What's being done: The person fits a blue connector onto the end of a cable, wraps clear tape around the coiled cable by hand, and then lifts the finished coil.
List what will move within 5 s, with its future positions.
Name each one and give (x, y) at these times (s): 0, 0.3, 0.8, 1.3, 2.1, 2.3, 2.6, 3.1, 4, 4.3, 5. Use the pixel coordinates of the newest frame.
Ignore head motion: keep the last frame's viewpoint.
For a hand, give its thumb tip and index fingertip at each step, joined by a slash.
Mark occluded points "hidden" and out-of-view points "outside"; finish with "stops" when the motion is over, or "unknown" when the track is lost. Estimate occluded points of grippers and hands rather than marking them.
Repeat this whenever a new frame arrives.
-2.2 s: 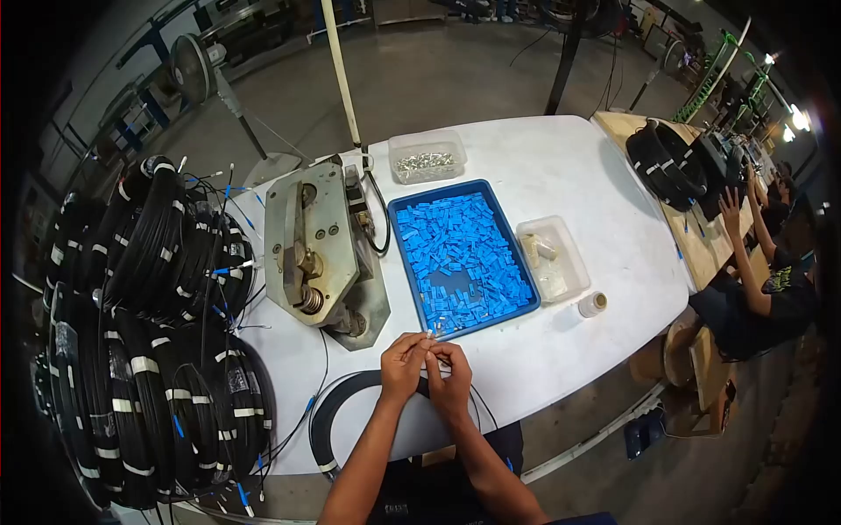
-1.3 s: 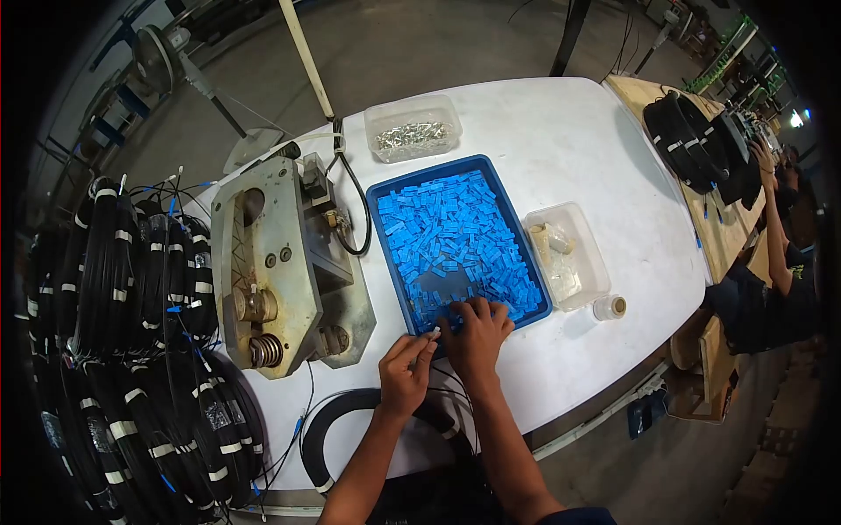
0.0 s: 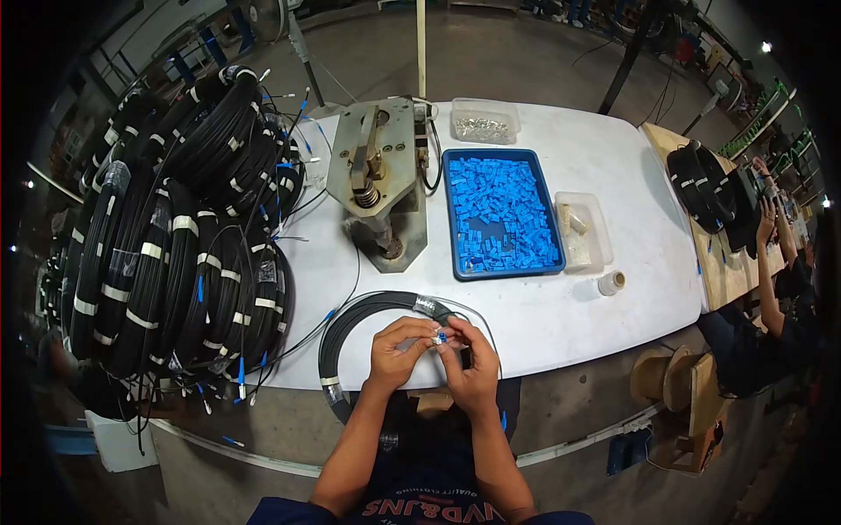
blue connector: (442, 337) (438, 346) (450, 343) (445, 349) (455, 350) (458, 349) (457, 348) (452, 351) (458, 351) (455, 349) (447, 337)
left hand: (432, 340)/(433, 333) (431, 345)/(432, 340) (443, 343)/(444, 336) (439, 348)/(442, 341) (441, 346)/(445, 338) stops
right hand: (438, 347)/(447, 325) (435, 355)/(449, 326) (446, 352)/(465, 325) (441, 358)/(464, 329) (450, 357)/(482, 322) (452, 357)/(482, 323) (452, 355)/(481, 324) (446, 355)/(474, 328) (449, 357)/(485, 325) (448, 354)/(480, 326) (447, 349)/(471, 317)

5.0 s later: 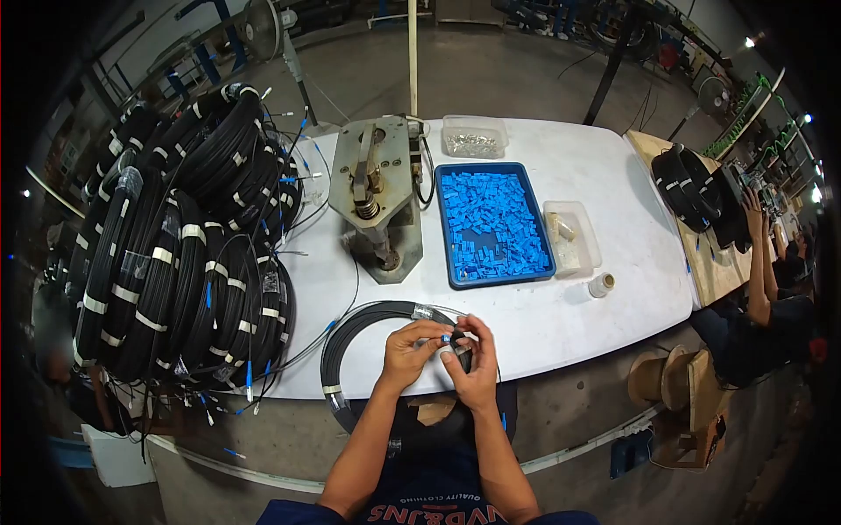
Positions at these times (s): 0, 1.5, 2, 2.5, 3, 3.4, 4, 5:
blue connector: (445, 339) (423, 325) (428, 330) (433, 332) (423, 326) stops
left hand: (444, 342)/(447, 336) (422, 335)/(424, 319) (427, 338)/(430, 326) (433, 341)/(436, 329) (417, 331)/(422, 316) (412, 339)/(416, 313) (411, 334)/(417, 319) (421, 340)/(423, 322)
right hand: (446, 349)/(468, 319) (441, 337)/(441, 334) (437, 338)/(441, 335) (436, 342)/(439, 342) (446, 342)/(453, 327) stops

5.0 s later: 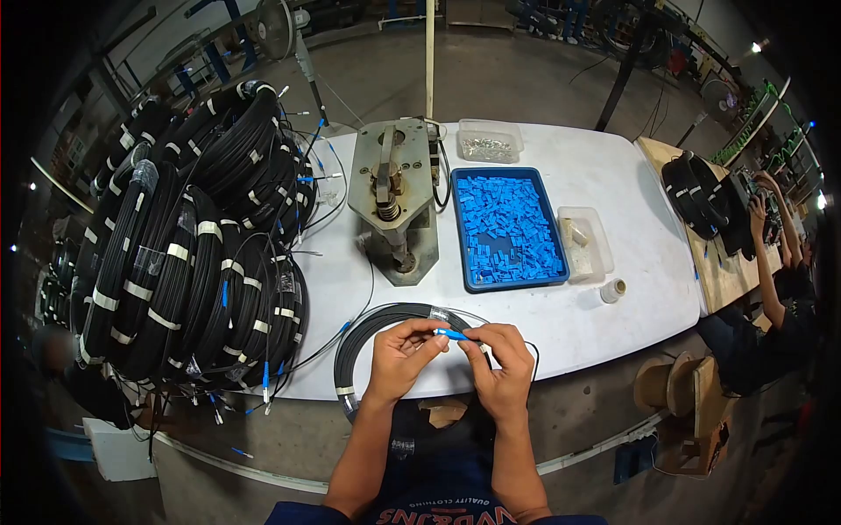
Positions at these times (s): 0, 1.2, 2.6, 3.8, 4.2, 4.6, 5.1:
coiled black cable: (417, 382) (416, 379) (431, 376) (440, 362) (483, 349) (533, 330) (541, 322)
blue connector: (447, 333) (450, 344) (467, 333) (488, 309) (522, 300) (574, 284) (567, 289)
left hand: (442, 343)/(445, 324) (456, 353)/(454, 341) (471, 339)/(472, 327) (490, 313)/(490, 309) (527, 304)/(528, 302) (574, 285)/(578, 279) (566, 294)/(570, 286)
right hand: (465, 344)/(471, 334) (472, 354)/(475, 344) (494, 339)/(501, 330) (473, 356)/(489, 336) (517, 340)/(527, 321) (565, 303)/(575, 288) (600, 294)/(602, 282)

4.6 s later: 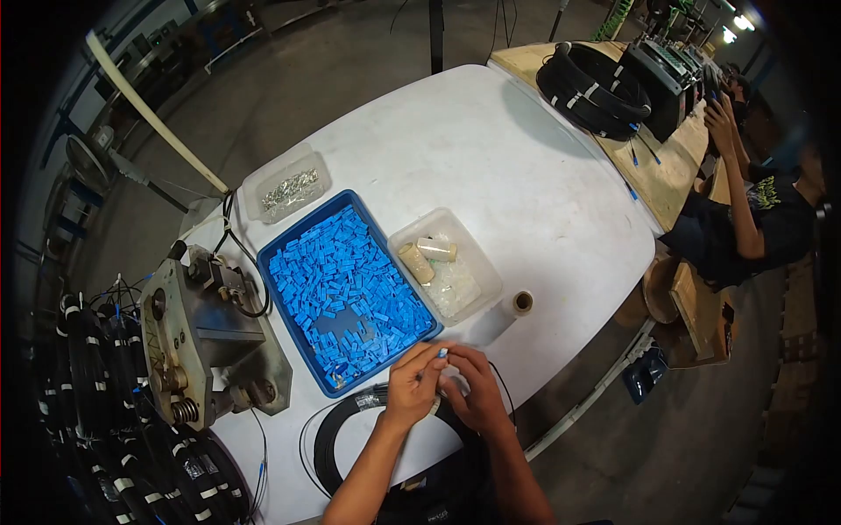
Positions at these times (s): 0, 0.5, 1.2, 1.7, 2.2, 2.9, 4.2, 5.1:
coiled black cable: (401, 453) (409, 437) (400, 420) (401, 421) (404, 434) (391, 460) outside outside
blue connector: (442, 354) (441, 355) (456, 337) (453, 335) (445, 330) (424, 385) (345, 517) (346, 508)
small translucent dust cap: hidden hidden hidden hidden hidden (435, 384) (346, 518) (342, 505)
left hand: (441, 358)/(447, 342) (442, 361)/(442, 350) (454, 343)/(451, 328) (453, 341)/(451, 327) (447, 337)/(442, 330) (426, 398)/(422, 384) (341, 520)/(338, 508) (352, 523)/(363, 512)
right hand: (441, 381)/(446, 358) (488, 344)/(485, 327) (450, 296)/(443, 288) (453, 303)/(446, 299) (448, 297)/(448, 295) (449, 385)/(451, 373) (353, 520)/(349, 510) (345, 521)/(340, 494)

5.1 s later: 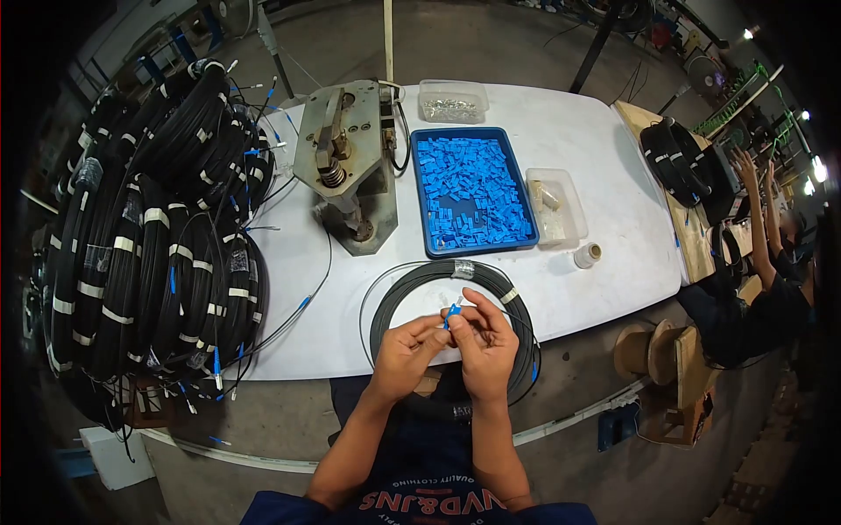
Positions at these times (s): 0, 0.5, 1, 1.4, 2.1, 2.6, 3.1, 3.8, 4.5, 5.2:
coiled black cable: (451, 340) (450, 339) (452, 337) (451, 336) (453, 340) (456, 338) (453, 338) (451, 338) (382, 286) (355, 283)
blue connector: (455, 311) (445, 312) (449, 314) (447, 311) (439, 296) (432, 258) hidden hidden (189, 223) outside
small translucent dust cap: (460, 301) (449, 301) (456, 305) (453, 305) (443, 288) hidden hidden hidden hidden outside
left hand: (448, 333)/(458, 329) (437, 337)/(440, 326) (440, 338)/(441, 330) (439, 337)/(440, 327) (431, 310)/(434, 304) (437, 267)/(436, 253) (406, 296)/(401, 267) (401, 304)/(419, 266) (334, 287)/(297, 215) (311, 262)/(301, 221)
right hand: (451, 320)/(462, 289) (441, 321)/(451, 290) (444, 325)/(458, 289) (441, 323)/(450, 294) (451, 315)/(465, 283) (507, 333)/(535, 313) (510, 334)/(532, 311) (515, 329)/(534, 310) (457, 282)/(453, 241) (459, 254)/(508, 198)

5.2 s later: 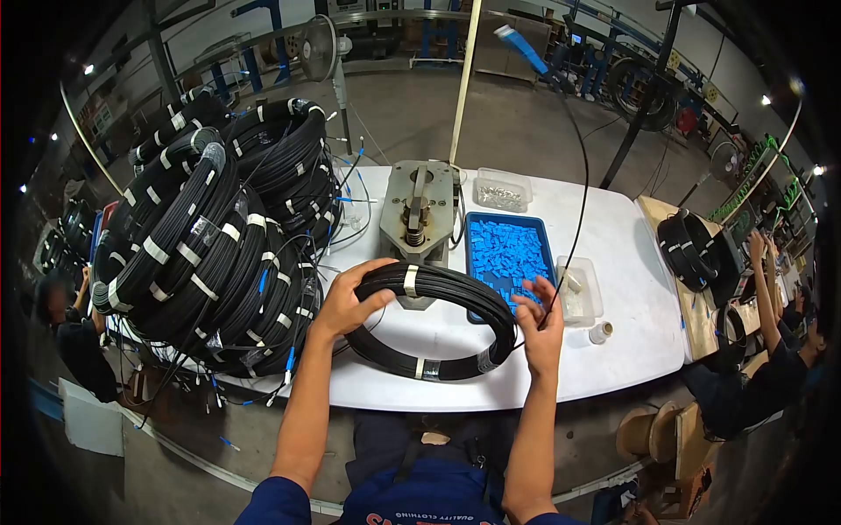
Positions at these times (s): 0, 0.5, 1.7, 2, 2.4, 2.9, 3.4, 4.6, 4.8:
coiled black cable: (428, 320) (425, 322) (428, 321) (435, 327) (431, 326) (434, 326) (446, 327) (408, 295) (408, 295)
blue connector: (518, 42) (331, 118) (337, 158) (269, 267) (280, 255) (269, 266) (291, 295) hidden hidden
small translucent dust cap: (502, 30) (309, 122) (326, 168) (262, 284) (267, 258) hidden hidden hidden hidden
left hand: (400, 296)/(394, 265) (344, 260)/(376, 269) (349, 254)/(372, 265) (349, 254)/(373, 267) (350, 257)/(381, 268) (368, 332)/(367, 308) (426, 300)/(432, 261) (358, 270)/(354, 240) (371, 268)/(357, 237)
right hand: (510, 309)/(547, 275) (490, 332)/(501, 306) (496, 330)/(512, 295) (498, 328)/(516, 294) (489, 305)/(481, 266) (488, 306)/(476, 268) (501, 312)/(488, 270) (455, 266)/(454, 234) (458, 269)/(464, 237)

